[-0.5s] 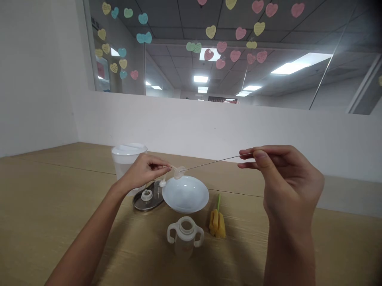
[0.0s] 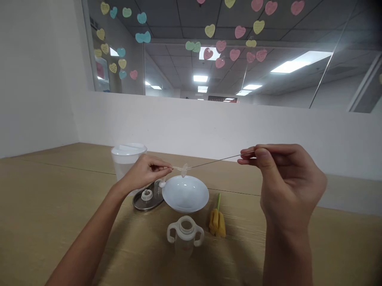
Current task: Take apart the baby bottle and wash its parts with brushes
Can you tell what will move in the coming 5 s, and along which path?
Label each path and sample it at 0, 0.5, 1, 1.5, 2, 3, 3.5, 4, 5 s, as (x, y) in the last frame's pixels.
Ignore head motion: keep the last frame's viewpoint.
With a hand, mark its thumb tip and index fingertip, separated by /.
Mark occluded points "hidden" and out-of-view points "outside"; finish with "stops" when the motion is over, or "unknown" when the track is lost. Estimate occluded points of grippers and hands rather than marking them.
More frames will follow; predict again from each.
left hand: (172, 171)/(174, 171) (179, 173)/(175, 181) (177, 174)/(167, 184) (178, 174)/(181, 176) (179, 173)/(181, 178) (179, 174)/(181, 176) (180, 176)/(182, 179) (178, 178)/(180, 182) (179, 181)/(184, 183)
right hand: (260, 151)/(259, 152) (262, 151)/(262, 153) (262, 152)/(263, 153) (263, 153)/(267, 154) (263, 153)/(266, 155) (259, 157)/(261, 156) (254, 155)/(254, 157) (261, 151)/(261, 153) (257, 153)/(259, 154)

